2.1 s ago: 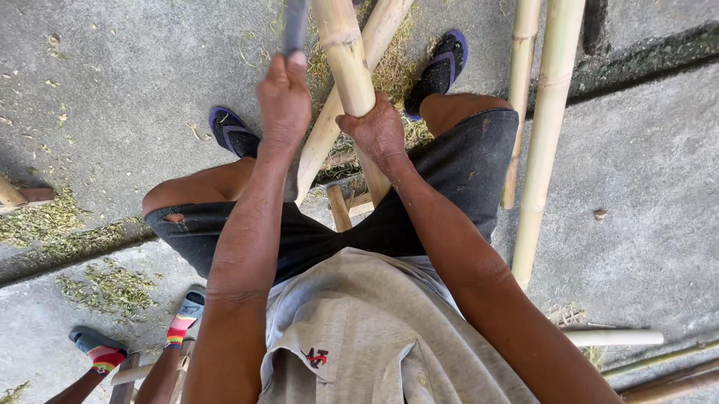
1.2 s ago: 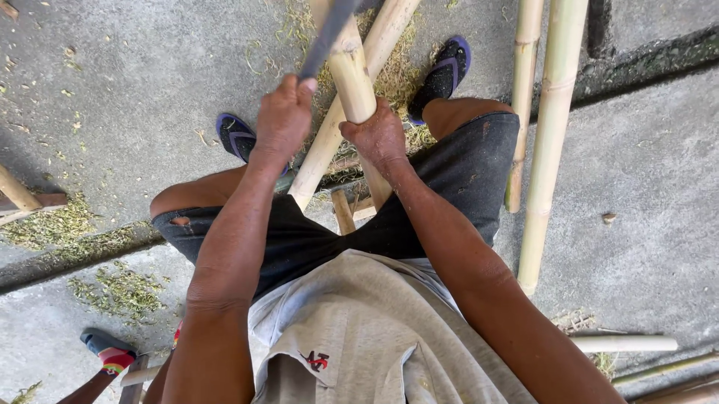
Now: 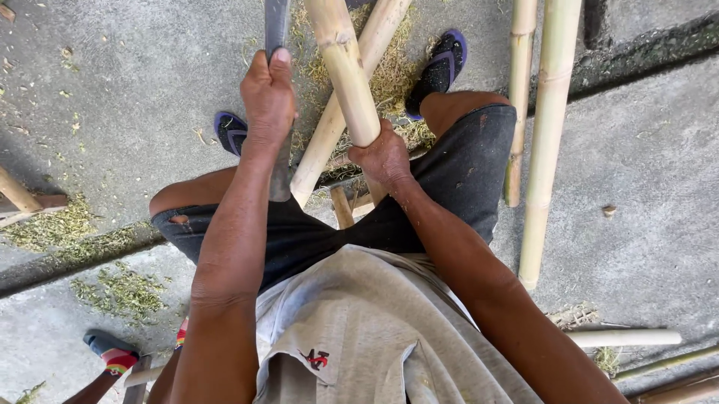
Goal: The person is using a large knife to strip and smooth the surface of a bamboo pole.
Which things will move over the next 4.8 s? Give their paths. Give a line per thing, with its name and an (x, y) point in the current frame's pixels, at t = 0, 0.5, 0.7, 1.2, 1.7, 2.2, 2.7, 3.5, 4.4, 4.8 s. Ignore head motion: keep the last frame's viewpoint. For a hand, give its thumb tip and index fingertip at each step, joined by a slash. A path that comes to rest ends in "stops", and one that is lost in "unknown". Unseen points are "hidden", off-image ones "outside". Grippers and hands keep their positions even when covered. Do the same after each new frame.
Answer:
large knife with wooden handle: (276, 40) (323, 73) (288, 42) (302, 57) (296, 45) (298, 45) (307, 56) (290, 45) (323, 68) (305, 52)
left hand: (285, 50)/(289, 70) (319, 88)/(312, 103) (291, 54)/(295, 70) (305, 71)/(301, 89) (295, 59)/(297, 79) (302, 56)/(307, 74) (305, 68)/(307, 87) (296, 56)/(302, 71) (319, 80)/(313, 98) (303, 66)/(303, 80)

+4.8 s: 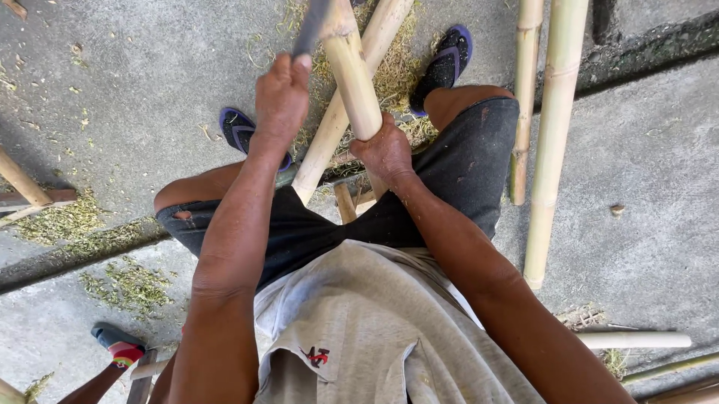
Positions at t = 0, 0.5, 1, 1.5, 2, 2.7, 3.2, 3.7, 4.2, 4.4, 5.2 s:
large knife with wooden handle: (306, 45) (306, 42) (305, 48) (291, 33) (311, 60) (312, 56) (287, 35) (290, 36) (301, 53) (304, 51) (294, 46)
left hand: (303, 59)/(304, 74) (303, 58)/(301, 64) (305, 60)/(300, 72) (298, 47)/(301, 62) (312, 73)/(304, 86) (316, 68)/(309, 81) (293, 48)/(295, 61) (295, 53)/(295, 64) (300, 68)/(295, 81) (304, 66)/(301, 78) (294, 59)/(299, 74)

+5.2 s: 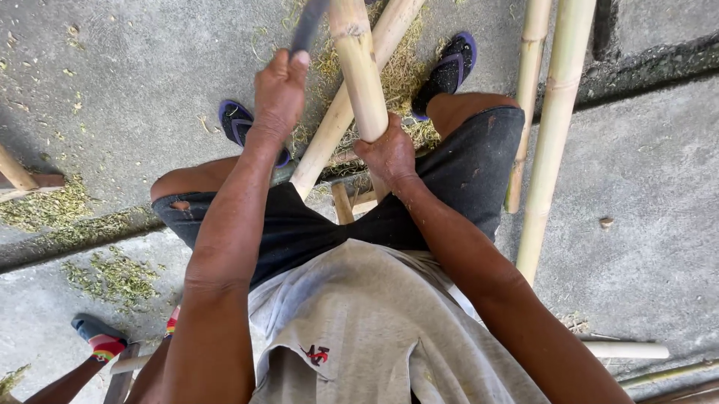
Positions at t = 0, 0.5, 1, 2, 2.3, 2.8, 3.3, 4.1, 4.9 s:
large knife with wooden handle: (302, 40) (312, 41) (313, 48) (337, 94) (330, 77) (345, 85) (319, 51) (337, 87) (336, 60)
thick pale bamboo pole: (363, 82) (363, 85) (361, 82) (363, 51) (357, 45) (360, 54) (361, 62) (359, 57) (360, 67)
left hand: (302, 54)/(304, 69) (311, 56)/(306, 72) (315, 61)/(309, 81) (346, 127)/(346, 96) (334, 99)/(318, 109) (350, 97)/(313, 100) (335, 80)/(285, 83) (347, 79)/(300, 92) (338, 64)/(298, 89)
right hand: (361, 144)/(386, 115) (362, 143)/(386, 114) (361, 142)/(386, 114) (363, 131)/(383, 106) (358, 129)/(380, 102) (358, 129)/(377, 107) (360, 131)/(383, 109) (359, 131)/(384, 99) (357, 132)/(384, 100)

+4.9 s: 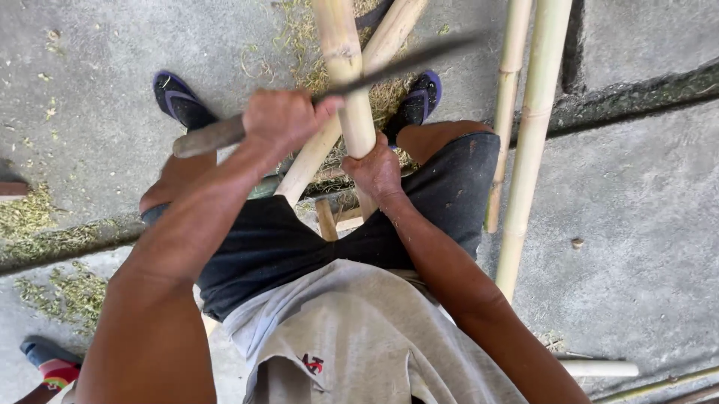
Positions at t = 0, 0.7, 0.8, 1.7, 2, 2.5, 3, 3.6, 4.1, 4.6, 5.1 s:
large knife with wooden handle: (331, 93) (329, 113) (319, 86) (333, 73) (331, 71) (331, 79) (317, 60) (287, 25) (319, 76) (284, 30) (319, 77)
left hand: (333, 97)/(292, 116) (340, 113)/(292, 126) (332, 98)/(287, 114) (322, 70)/(309, 101) (321, 72)/(308, 98) (323, 82)/(306, 101) (307, 64)/(295, 82) (297, 47)/(296, 72) (311, 76)/(301, 97) (293, 53)/(291, 74) (313, 80)/(301, 100)

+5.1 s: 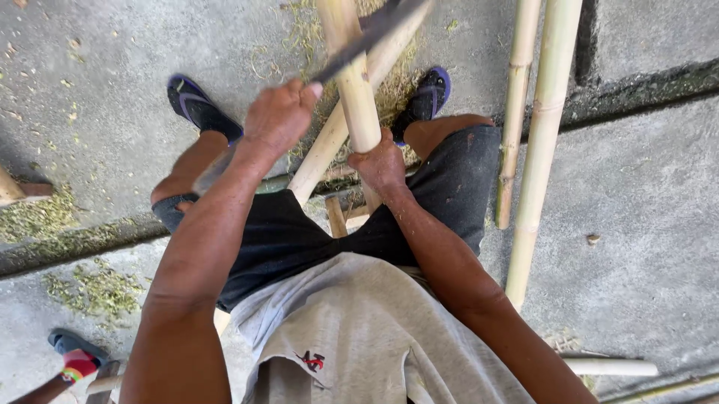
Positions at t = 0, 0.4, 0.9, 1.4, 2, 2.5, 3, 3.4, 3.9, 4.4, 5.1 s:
large knife with wooden handle: (321, 76) (293, 38) (315, 80) (304, 55) (309, 66) (289, 42) (304, 79) (303, 62) (309, 65) (314, 64) (322, 102)
left hand: (315, 80)/(304, 100) (297, 57)/(295, 80) (306, 74)/(299, 94) (308, 68)/(303, 87) (305, 69)/(291, 93) (294, 64)/(292, 87) (298, 85)/(288, 105) (303, 72)/(292, 89) (307, 81)/(301, 100) (319, 82)/(307, 99) (323, 124)/(313, 106)

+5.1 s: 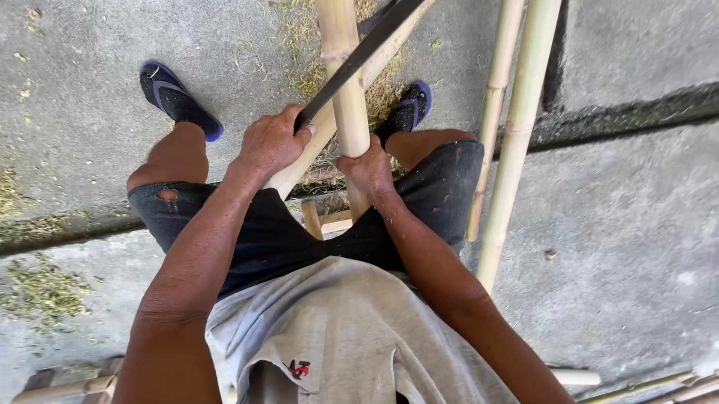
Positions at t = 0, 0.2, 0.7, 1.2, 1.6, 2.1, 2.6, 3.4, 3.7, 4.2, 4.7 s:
large knife with wooden handle: (311, 109) (321, 119) (316, 105) (319, 113) (312, 79) (330, 133) (308, 74) (316, 81) (309, 66) (321, 101) (306, 58)
left hand: (312, 130)/(302, 112) (327, 134)/(305, 135) (323, 117)/(288, 120) (333, 123)/(294, 126) (319, 93)/(280, 111) (343, 144)/(299, 149) (317, 93)/(280, 105) (321, 93)/(288, 97) (318, 88)/(281, 93) (330, 114)/(292, 123) (320, 96)/(281, 105)

